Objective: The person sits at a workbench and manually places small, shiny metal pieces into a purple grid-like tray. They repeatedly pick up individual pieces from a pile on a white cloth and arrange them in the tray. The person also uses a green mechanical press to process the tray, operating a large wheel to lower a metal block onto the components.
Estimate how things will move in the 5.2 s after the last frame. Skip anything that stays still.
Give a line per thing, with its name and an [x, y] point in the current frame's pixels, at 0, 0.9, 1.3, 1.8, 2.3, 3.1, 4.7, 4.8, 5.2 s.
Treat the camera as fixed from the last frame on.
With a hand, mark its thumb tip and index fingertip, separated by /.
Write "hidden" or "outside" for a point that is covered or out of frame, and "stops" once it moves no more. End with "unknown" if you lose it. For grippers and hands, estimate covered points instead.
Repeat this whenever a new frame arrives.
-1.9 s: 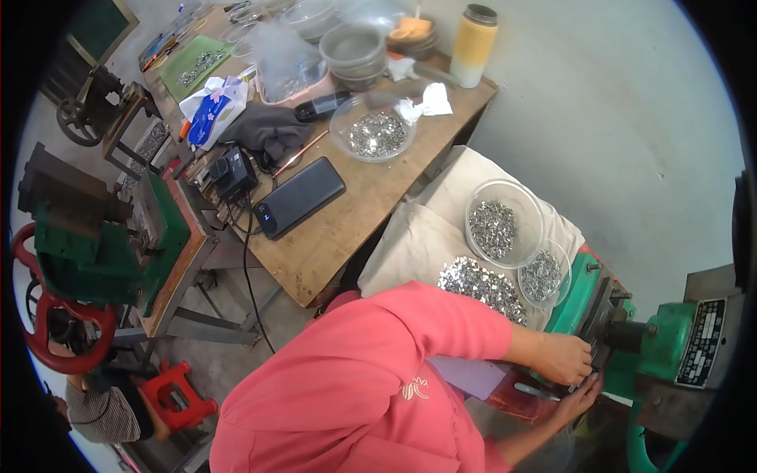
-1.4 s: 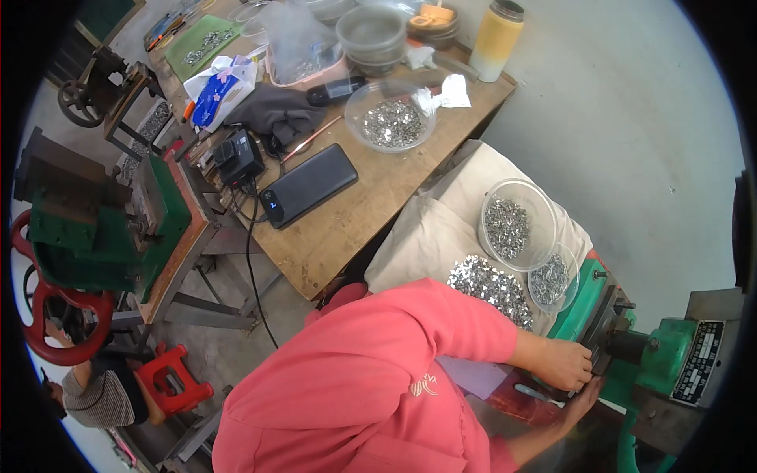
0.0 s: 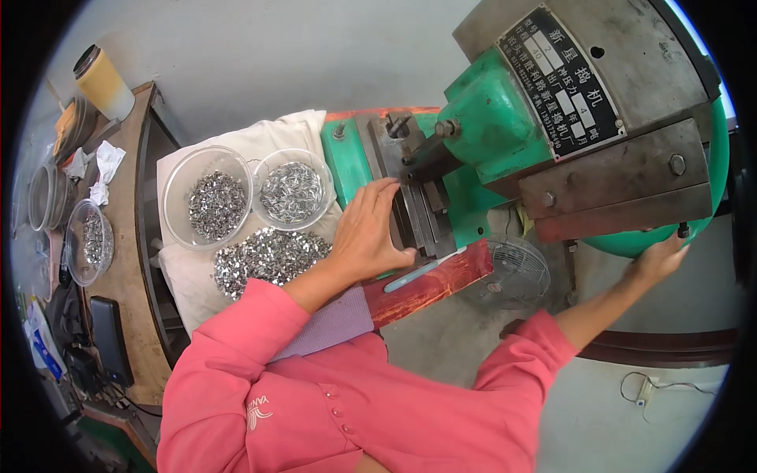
green press flywheel: [656, 231] [648, 247] [648, 247] [645, 246] [648, 238] [632, 219] stops
slotted dark metal tray bar: [401, 220] [410, 184] [409, 183] [410, 184] [402, 230] [417, 233] [448, 273] [450, 282] [357, 259]
flat gray metal bar: hidden hidden hidden hidden hidden hidden [462, 290] [463, 297] [398, 262]
left hand: [407, 247]/[396, 184] [417, 210]/[401, 148] [415, 212]/[399, 149] [416, 210]/[399, 150] [404, 258]/[396, 194] [410, 281]/[424, 222] [437, 299]/[446, 266] [438, 303]/[446, 268] [347, 265]/[346, 251]
right hand: [688, 227]/[677, 214] [667, 244]/[666, 236] [701, 216]/[699, 210] [672, 242]/[667, 233] [690, 218]/[681, 220] [450, 213]/[447, 216] [451, 305]/[455, 301] [453, 312]/[456, 308] [391, 278]/[394, 262]

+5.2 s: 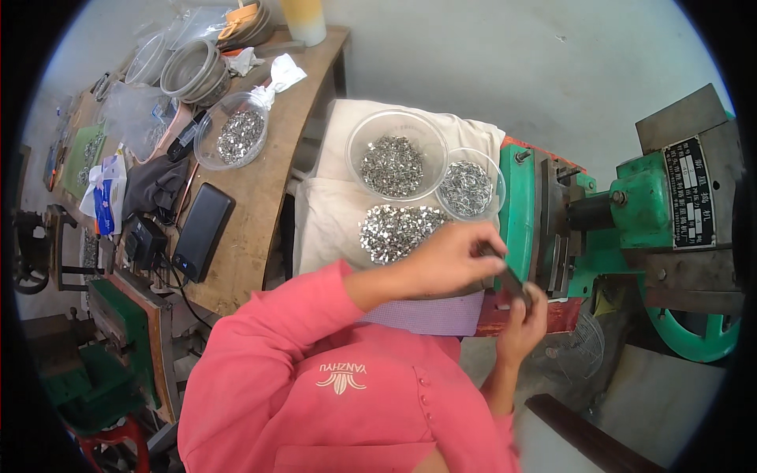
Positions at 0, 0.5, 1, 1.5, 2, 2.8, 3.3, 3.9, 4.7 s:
slotted dark metal tray bar: [502, 267] [420, 132] [402, 270] [402, 307] stops
flat gray metal bar: [516, 286] [441, 157] [455, 295] [480, 312] stops
thin dark metal strip: hidden hidden hidden hidden hidden [428, 271] [410, 300] [398, 301] [387, 300]
left hand: [498, 268]/[501, 256] [398, 147]/[408, 129] [372, 274]/[388, 276] [382, 315]/[384, 300] [390, 313]/[395, 298] [397, 273]/[391, 267] [377, 295]/[377, 288] [378, 284]/[377, 279] [374, 286]/[375, 279]
right hand: [516, 296]/[520, 284] [455, 163]/[472, 133] [487, 284]/[484, 284] [490, 314]/[504, 304] [467, 315]/[474, 305] [464, 271]/[464, 267] [443, 306]/[444, 297] [415, 297]/[415, 287] [403, 291]/[406, 286]

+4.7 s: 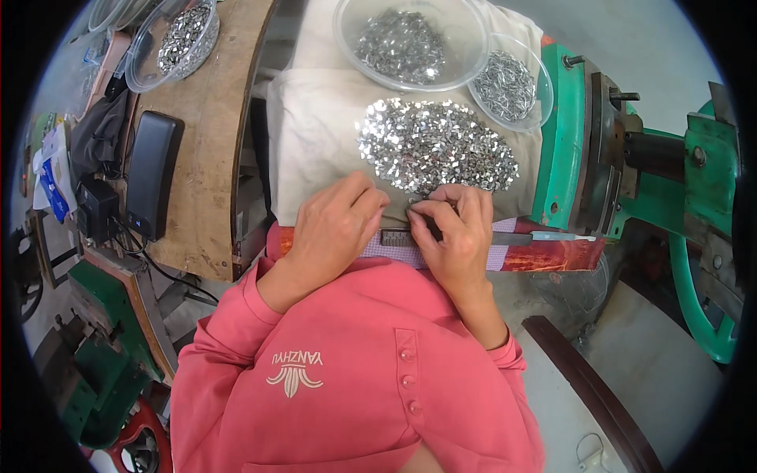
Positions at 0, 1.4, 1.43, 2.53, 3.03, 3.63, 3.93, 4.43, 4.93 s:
slotted dark metal tray bar: [407, 239] [399, 240] [399, 241] [391, 250] [396, 242] [391, 242] [399, 242] stops
left hand: [378, 209]/[380, 201] [388, 254]/[386, 233] [386, 255]/[385, 235] [378, 259]/[375, 239] [380, 253]/[376, 234] [375, 249]/[372, 240] [377, 248]/[372, 239] [383, 251]/[378, 236] [380, 253]/[378, 232]
right hand: [417, 214]/[422, 208] [417, 248]/[418, 239] [418, 247]/[419, 237] [413, 240]/[417, 232] [419, 219]/[422, 210] [409, 248]/[411, 240] [421, 219]/[420, 207] [420, 221]/[423, 216] [432, 220]/[433, 212]

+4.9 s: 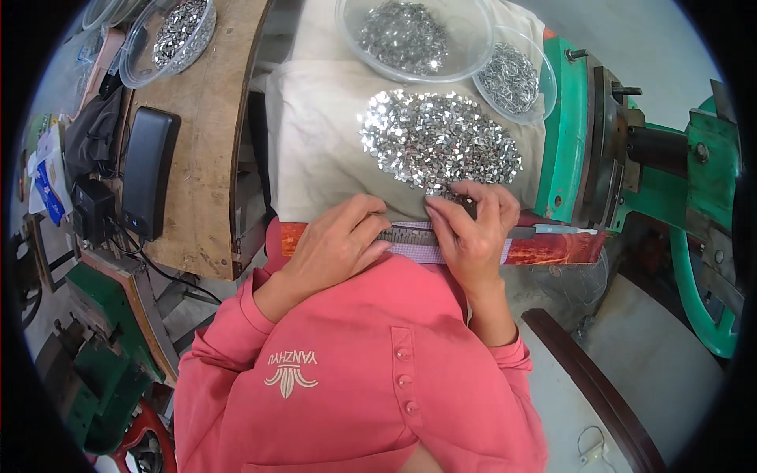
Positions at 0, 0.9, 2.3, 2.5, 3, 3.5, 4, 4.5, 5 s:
left hand: [383, 247]/[380, 226] [391, 244]/[387, 233] [393, 247]/[393, 235] [394, 246]/[394, 236] [403, 246]/[400, 240] [399, 248]/[402, 227] [390, 252]/[390, 232] [396, 244]/[393, 233] [401, 240]/[397, 233]
right hand: [435, 214]/[437, 205] [426, 213]/[424, 205] [434, 219]/[433, 209] [427, 206]/[426, 199] [423, 239]/[428, 235] [420, 208]/[422, 203] [421, 206]/[423, 199] [423, 235]/[428, 230] [427, 202]/[427, 196]

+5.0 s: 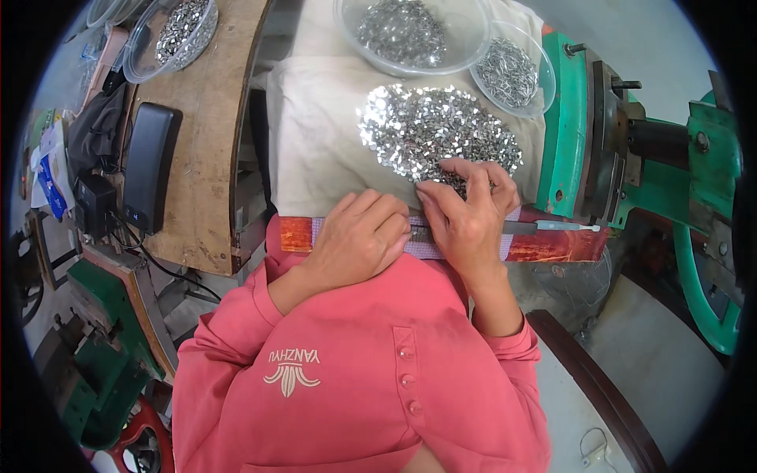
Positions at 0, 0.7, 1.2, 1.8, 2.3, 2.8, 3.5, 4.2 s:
slotted dark metal tray bar: [416, 234] [396, 233] [396, 233] [396, 233] [415, 234] [417, 234] [420, 234] [414, 235]
left hand: [401, 236]/[396, 228] [363, 189]/[371, 176] [376, 196]/[375, 186] [371, 199]/[370, 190] [401, 239]/[397, 231] [402, 240]/[399, 232] [403, 241]/[401, 232] [400, 248]/[398, 228]
right hand: [427, 197]/[427, 191] [421, 198]/[426, 191] [431, 242]/[433, 238] [439, 204]/[441, 199] [439, 241]/[445, 239] [445, 244]/[448, 239] [485, 151]/[491, 151] [457, 217]/[459, 211]

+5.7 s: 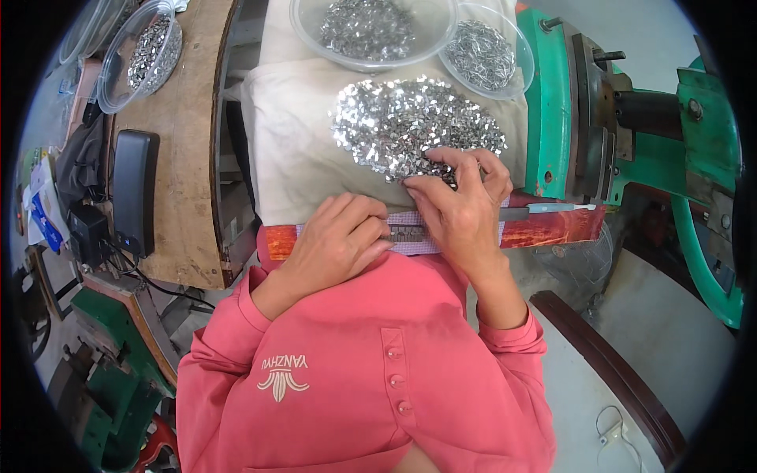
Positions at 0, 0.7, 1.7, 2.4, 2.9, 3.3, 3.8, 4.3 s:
slotted dark metal tray bar: [402, 233] [410, 234] [398, 233] [403, 234] [410, 235] [414, 235] [422, 236] [404, 234]
left hand: [385, 248]/[380, 234] [397, 245]/[393, 231] [390, 249]/[387, 226] [393, 246]/[390, 226] [401, 243]/[398, 231] [403, 242]/[401, 234] [410, 242]/[406, 234] [389, 248]/[389, 231]
right hand: [419, 193]/[420, 188] [429, 197]/[432, 191] [421, 228]/[422, 222] [408, 193]/[413, 187] [405, 193]/[407, 187] [427, 230]/[430, 227] [435, 241]/[437, 235] [426, 241]/[427, 238]

